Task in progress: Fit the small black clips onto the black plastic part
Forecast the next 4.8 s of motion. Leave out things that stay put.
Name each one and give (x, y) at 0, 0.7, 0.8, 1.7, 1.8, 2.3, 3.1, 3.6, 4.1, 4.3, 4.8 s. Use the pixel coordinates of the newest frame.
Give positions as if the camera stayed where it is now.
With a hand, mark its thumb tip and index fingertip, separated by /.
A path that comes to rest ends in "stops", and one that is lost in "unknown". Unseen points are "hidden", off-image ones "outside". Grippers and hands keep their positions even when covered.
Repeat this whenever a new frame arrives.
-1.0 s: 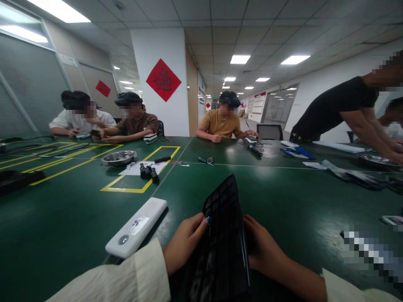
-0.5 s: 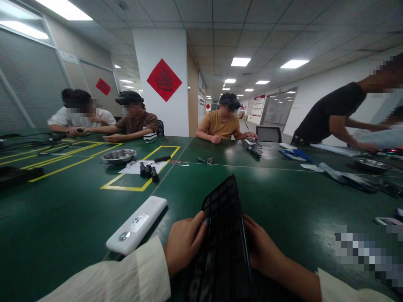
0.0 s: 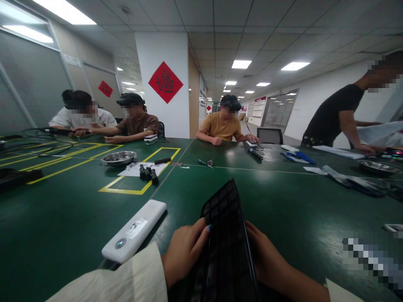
glossy black plastic base plate: (225, 246) (223, 253) (223, 253) (213, 264) (214, 259) (212, 255) (215, 244) (224, 236) (233, 224) (238, 211) (274, 195)
small black plastic clip bracket: hidden hidden hidden (243, 228) (246, 225) (228, 217) (219, 215) (225, 208) (233, 201) (241, 193) (279, 183)
right hand: (237, 273)/(228, 231) (235, 269)/(230, 229) (236, 269)/(231, 229) (239, 237)/(240, 219) (241, 233)/(243, 216) (225, 256)/(216, 227) outside/(184, 276) (204, 299)/(191, 271) (208, 274)/(207, 254) (229, 237)/(226, 223) (272, 207)/(270, 195)

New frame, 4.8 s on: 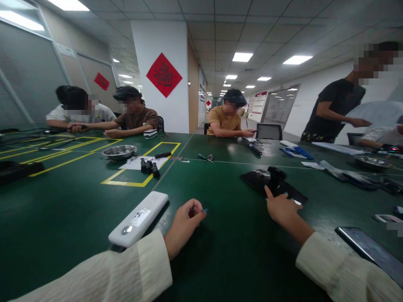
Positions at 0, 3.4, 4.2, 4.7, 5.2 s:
glossy black plastic base plate: (272, 186) (331, 198) (331, 198) hidden hidden
small black plastic clip bracket: (276, 176) (298, 161) (197, 221) (186, 224) (186, 224)
left hand: (206, 212)/(202, 213) (201, 218)/(204, 216) (211, 258)/(223, 269) (213, 266)/(224, 273) (214, 267)/(225, 272)
right hand: (270, 198)/(267, 188) (300, 167)/(301, 159) (227, 237)/(213, 250) unknown

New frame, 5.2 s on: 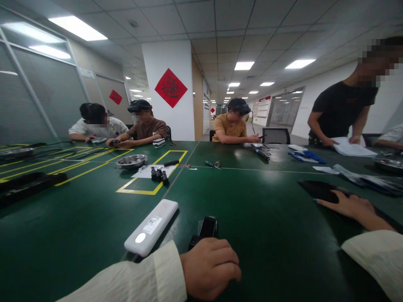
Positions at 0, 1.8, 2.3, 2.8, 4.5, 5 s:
small black plastic clip bracket: (207, 229) (207, 229) (207, 229) (207, 229) (207, 229) (196, 234)
left hand: (228, 276)/(239, 282) (229, 264)/(237, 274) (233, 276)/(235, 279) (236, 277)/(237, 279) unknown

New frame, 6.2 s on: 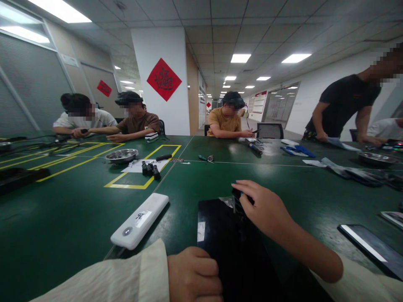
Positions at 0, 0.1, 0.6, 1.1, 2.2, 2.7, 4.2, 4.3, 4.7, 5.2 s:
small black plastic clip bracket: (240, 201) (239, 203) (243, 207) (240, 219) (237, 217) (240, 216) (237, 217) stops
left hand: (222, 300)/outside outside (220, 301)/outside outside/(225, 301) outside outside (226, 301)/(226, 300) (225, 293)/(227, 295) (220, 286)/(226, 271) (218, 283)/(215, 286)
right hand: (244, 195)/(232, 187) (242, 199)/(230, 191) (241, 209)/(229, 203) (240, 229)/(225, 217) (234, 230)/(223, 214) (234, 223)/(230, 212) (247, 208)/(241, 209) (248, 208)/(241, 206) (253, 245)/(233, 232) (224, 296)/(228, 300)

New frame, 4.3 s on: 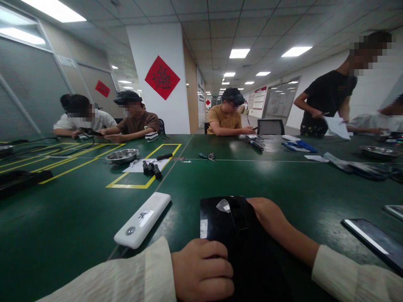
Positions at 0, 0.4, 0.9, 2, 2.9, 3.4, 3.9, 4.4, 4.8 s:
glossy black plastic base plate: (237, 245) (237, 245) (237, 245) (237, 245) (237, 245) (230, 248) (246, 245) (242, 220) (235, 234)
small black plastic clip bracket: (240, 216) (240, 216) (240, 216) (240, 216) (240, 216) (242, 214) (257, 207) hidden hidden
left hand: (230, 290)/(231, 292) (225, 284)/(230, 269) (222, 281)/(220, 283) (221, 260)/(224, 262) (203, 212)/(208, 228) (204, 218)/(208, 230) (193, 225)/(200, 228) (208, 218)/(208, 233) (210, 213)/(210, 228)
right hand: (250, 205)/(244, 203) (257, 242)/(236, 230) (228, 293)/(232, 297) (234, 264)/(220, 254) (237, 230)/(230, 200) (238, 222)/(231, 201) (266, 200)/(261, 187) (257, 216)/(248, 204) (252, 228)/(243, 209)

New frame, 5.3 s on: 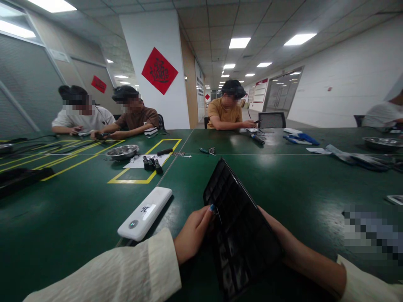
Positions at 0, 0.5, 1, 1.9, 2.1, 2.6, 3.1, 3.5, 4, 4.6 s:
glossy black plastic base plate: (239, 228) (224, 231) (229, 233) (226, 230) (228, 229) (233, 230) (233, 231) (231, 233) (229, 234) (223, 233)
right hand: (252, 217)/(239, 205) (253, 227)/(246, 208) (252, 226)/(245, 207) (250, 223)/(242, 208) (251, 224)/(242, 208) (250, 225)/(242, 207) (251, 224)/(243, 206) (251, 223)/(243, 206) (250, 224)/(244, 206) (249, 228)/(244, 208)

